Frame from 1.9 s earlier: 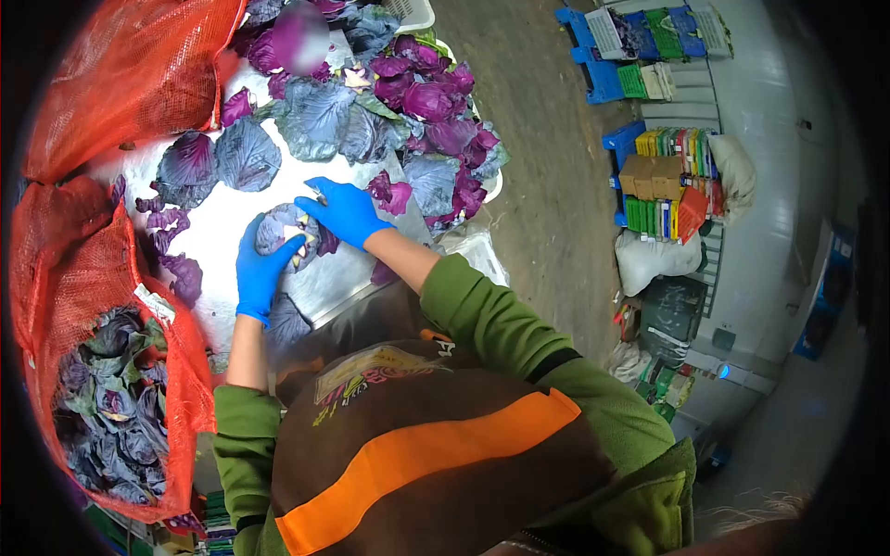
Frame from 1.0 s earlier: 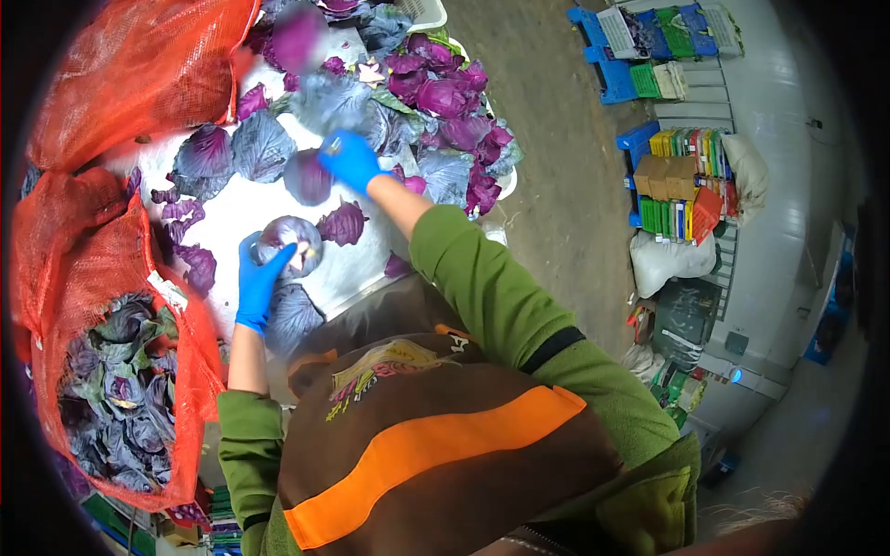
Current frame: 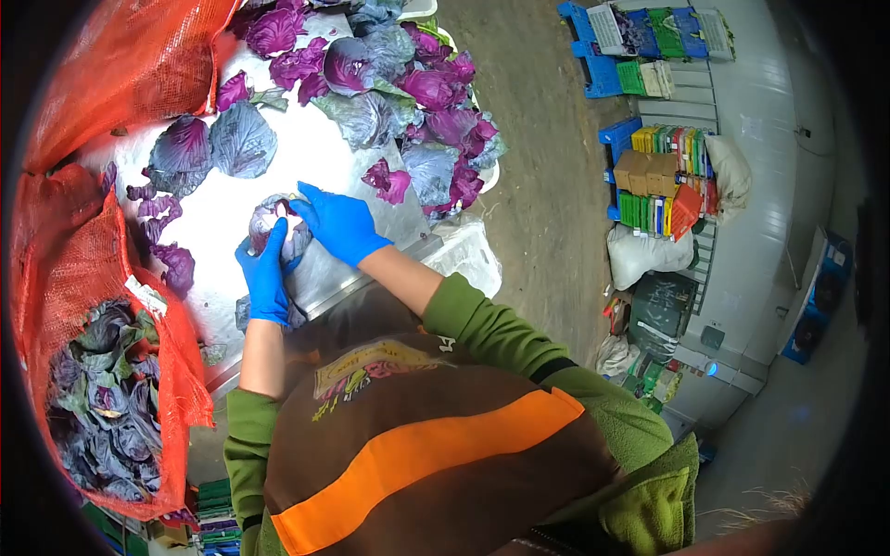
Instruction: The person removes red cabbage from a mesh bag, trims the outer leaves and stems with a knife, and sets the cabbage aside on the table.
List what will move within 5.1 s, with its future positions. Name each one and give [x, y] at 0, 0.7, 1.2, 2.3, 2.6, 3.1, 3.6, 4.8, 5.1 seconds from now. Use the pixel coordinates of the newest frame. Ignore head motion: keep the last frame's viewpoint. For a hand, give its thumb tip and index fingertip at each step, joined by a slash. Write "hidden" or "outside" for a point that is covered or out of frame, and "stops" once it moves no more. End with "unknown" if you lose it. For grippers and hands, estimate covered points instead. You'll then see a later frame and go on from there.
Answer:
small red cabbage: [280, 228] [296, 265] [273, 239] [282, 247] [275, 253] [278, 250] [267, 240] [275, 233] [270, 244]
curved knife: [288, 206] [277, 168] [287, 213] [302, 212] [275, 213] [318, 200] [267, 206] [295, 181] [289, 196]
purple cabbage leaf: hidden [302, 211] [286, 62] stops
left hand: [279, 224]/[260, 231] [300, 289]/[271, 242] [274, 238]/[263, 234] [292, 256]/[256, 244] [288, 248]/[257, 235] [278, 257]/[262, 235] [283, 247]/[246, 223] [290, 239]/[247, 229] [282, 246]/[245, 243]
right hand: [298, 211]/[306, 187] [286, 180]/[293, 169] [305, 222]/[301, 208] [292, 243]/[302, 211] [293, 240]/[295, 226] [310, 208]/[329, 188] [294, 234]/[293, 210] [294, 224]/[299, 209] [296, 235]/[297, 226]

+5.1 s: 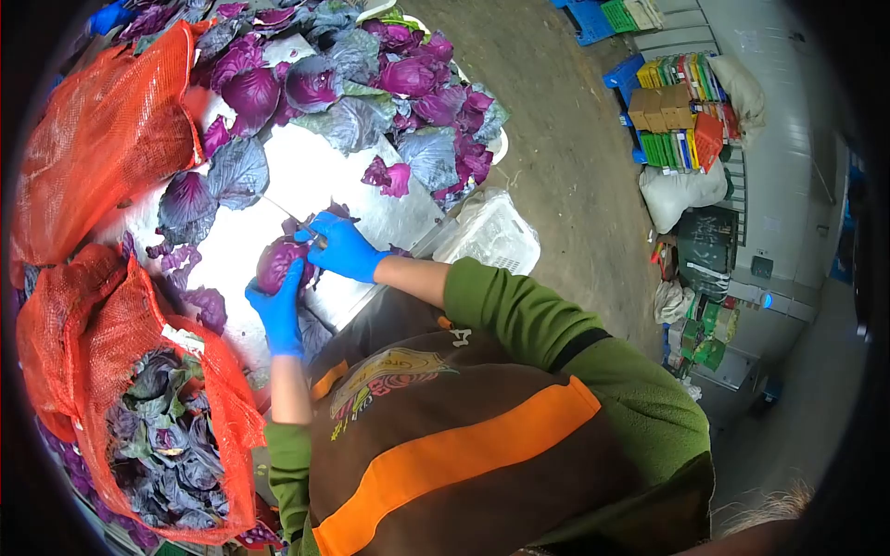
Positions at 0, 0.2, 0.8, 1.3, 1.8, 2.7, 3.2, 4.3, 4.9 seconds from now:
small red cabbage: [285, 265] [279, 270] [271, 269] [268, 280] [278, 270] [111, 370] hidden hidden hidden
large leafy red cabbage: hidden hidden hidden hidden hidden hidden hidden [168, 407] [198, 432]
curved knife: [292, 217] [315, 239] [283, 223] [332, 186] [297, 204] [320, 213] [279, 266] hidden hidden
left hand: [296, 264]/[263, 270] [290, 272]/[260, 271] [301, 278]/[236, 265] [265, 312]/[241, 269] [264, 276]/[260, 254] [98, 408]/[92, 351] unknown
right hand: [307, 251]/[306, 242] [314, 250]/[312, 245] [300, 261]/[296, 239] [322, 214]/[324, 209] [295, 243]/[296, 227] [322, 239]/[328, 229] [276, 288]/[281, 289] [147, 379]/[164, 364] [194, 412]/[195, 399]

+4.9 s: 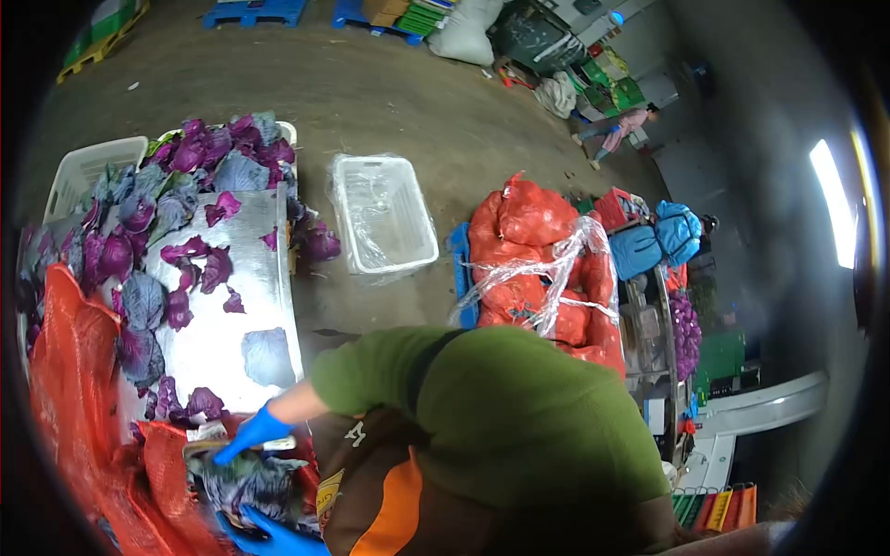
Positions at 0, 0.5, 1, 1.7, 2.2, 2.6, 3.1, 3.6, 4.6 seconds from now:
large leafy red cabbage: [250, 486] [237, 347] [219, 287] [214, 303] [215, 302] [215, 310] [216, 318] [232, 330] [175, 277]
curved knife: hidden hidden [195, 225] [217, 278] [216, 288] hidden hidden hidden [158, 236]
left hand: [237, 493]/[220, 506] [187, 345]/[185, 352] [180, 294]/[168, 318] [231, 289]/[186, 319] [228, 291]/[187, 319] [211, 302]/[190, 329] [199, 313]/[193, 334] [209, 334]/[190, 373] [176, 309]/[157, 335]
right hand: [220, 459]/[235, 466] [241, 295]/[240, 291] [197, 244]/[197, 231] [234, 267]/[231, 262] [236, 272]/[232, 269] [232, 274]/[228, 271] [217, 284]/[217, 283] [231, 300]/[229, 299] [169, 245]/[169, 236]

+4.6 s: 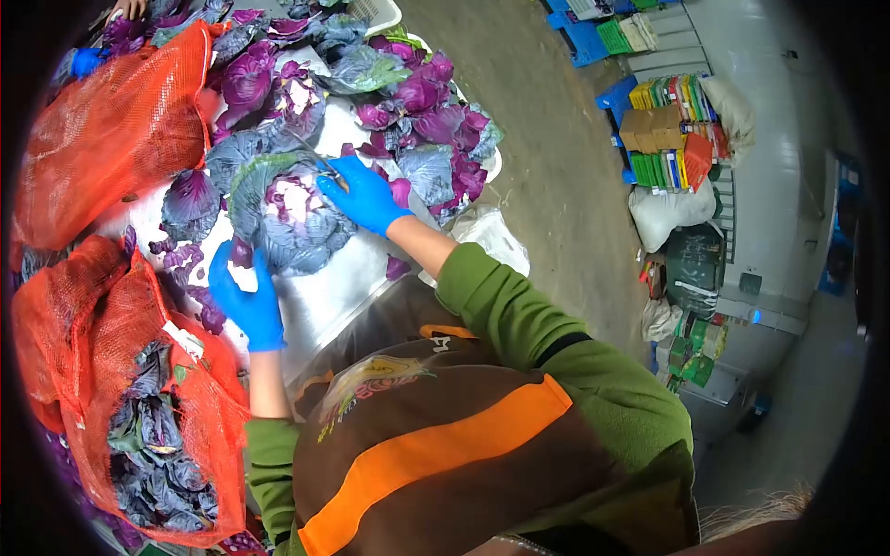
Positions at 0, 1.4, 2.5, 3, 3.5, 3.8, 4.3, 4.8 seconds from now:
large leafy red cabbage: [293, 215] [319, 221] [299, 219] [298, 223] [300, 222] [304, 217] [293, 274] [300, 275]
curved knife: [318, 160] [345, 168] [327, 200] [315, 190] [326, 186] [338, 183] [308, 247] [328, 243]
left hand: [267, 251]/[227, 245] [336, 224]/[291, 205] [315, 217]/[272, 221] [316, 218]/[269, 227] [319, 219]/[269, 227] [324, 221]/[272, 216] [316, 270]/[266, 259] [319, 269]/[270, 257]
right hand: [319, 187]/[327, 169] [354, 183]/[362, 170] [334, 220]/[336, 186] [335, 209]/[343, 175] [334, 205]/[345, 191] [343, 206]/[351, 191] [324, 273]/[329, 252] [333, 265]/[336, 246]

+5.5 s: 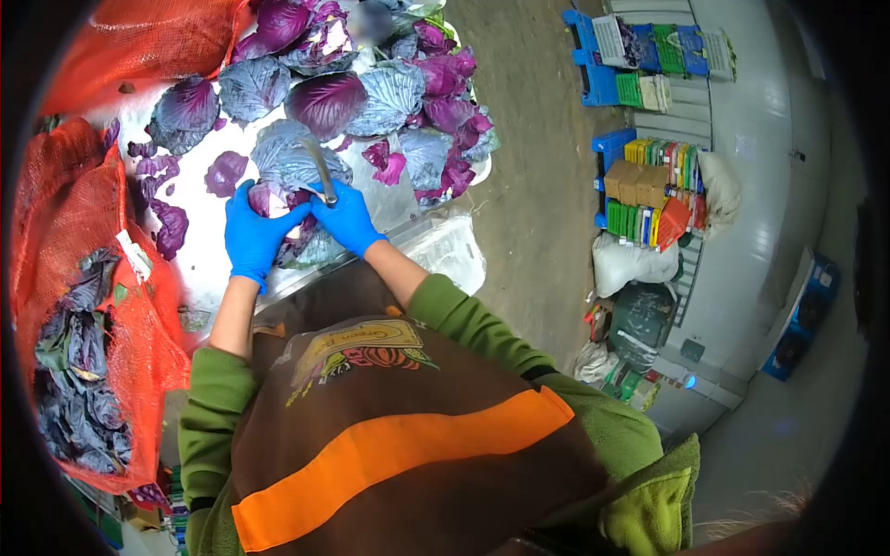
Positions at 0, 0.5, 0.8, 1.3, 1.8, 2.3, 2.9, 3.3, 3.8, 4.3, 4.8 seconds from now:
large leafy red cabbage: [280, 211] [258, 218] [282, 200] [293, 181] [291, 178] [293, 174] [297, 181] [269, 198] [282, 193] [270, 200] [275, 190]
curved knife: [321, 170] [324, 111] [330, 51] [297, 172] [294, 171] [303, 167] [333, 130] [329, 97] [335, 119] [325, 148] [304, 175]
left hand: [302, 208]/[252, 186] [267, 223]/[228, 214] [297, 230]/[246, 177] [319, 210]/[256, 155] [318, 205]/[268, 157] [316, 193]/[273, 153] [313, 210]/[264, 157] [295, 220]/[232, 194] [293, 230]/[259, 157] [285, 221]/[235, 169] [295, 209]/[233, 163]
right hand: [311, 201]/[311, 191] [316, 145]/[322, 144] [315, 81]/[334, 69] [328, 198]/[330, 171] [316, 193]/[325, 158] [323, 190]/[330, 158] [313, 163]/[338, 142] [298, 137]/[326, 125] [320, 144]/[326, 149] [324, 179]/[328, 164] [319, 196]/[316, 176]

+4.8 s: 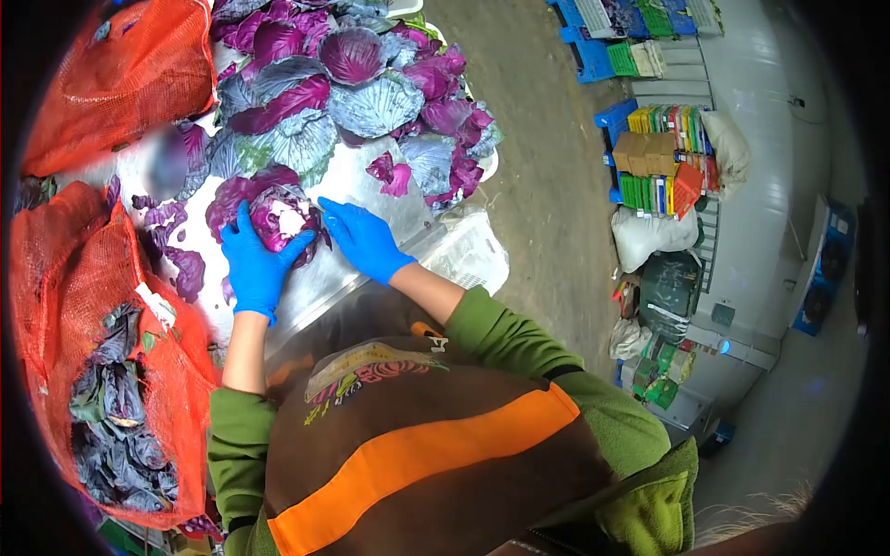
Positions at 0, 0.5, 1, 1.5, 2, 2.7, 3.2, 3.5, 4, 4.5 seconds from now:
large leafy red cabbage: [284, 222] [282, 220] [286, 221] [273, 222] [271, 215] [278, 219] [272, 222] [283, 225] [284, 217] [271, 250]
curved knife: [310, 203] [301, 200] [291, 158] [289, 192] [267, 201] [272, 142] [295, 128] [258, 218] [254, 154] [282, 112]
left hand: [307, 238]/[238, 203] [315, 247]/[245, 202] [309, 258]/[247, 204] [301, 242]/[226, 212] [298, 224]/[236, 203] [301, 244]/[240, 202] [299, 237]/[239, 209] [308, 251]/[248, 190] [305, 240]/[246, 192] [295, 288]/[258, 246]
right hand: [328, 221]/[323, 201] [314, 218]/[316, 194] [309, 182]/[314, 170] [308, 193]/[304, 174] [300, 208]/[293, 179] [281, 164]/[292, 142] [294, 169]/[315, 142] [296, 240]/[268, 196] [276, 180]/[279, 169] [275, 151]/[293, 133]

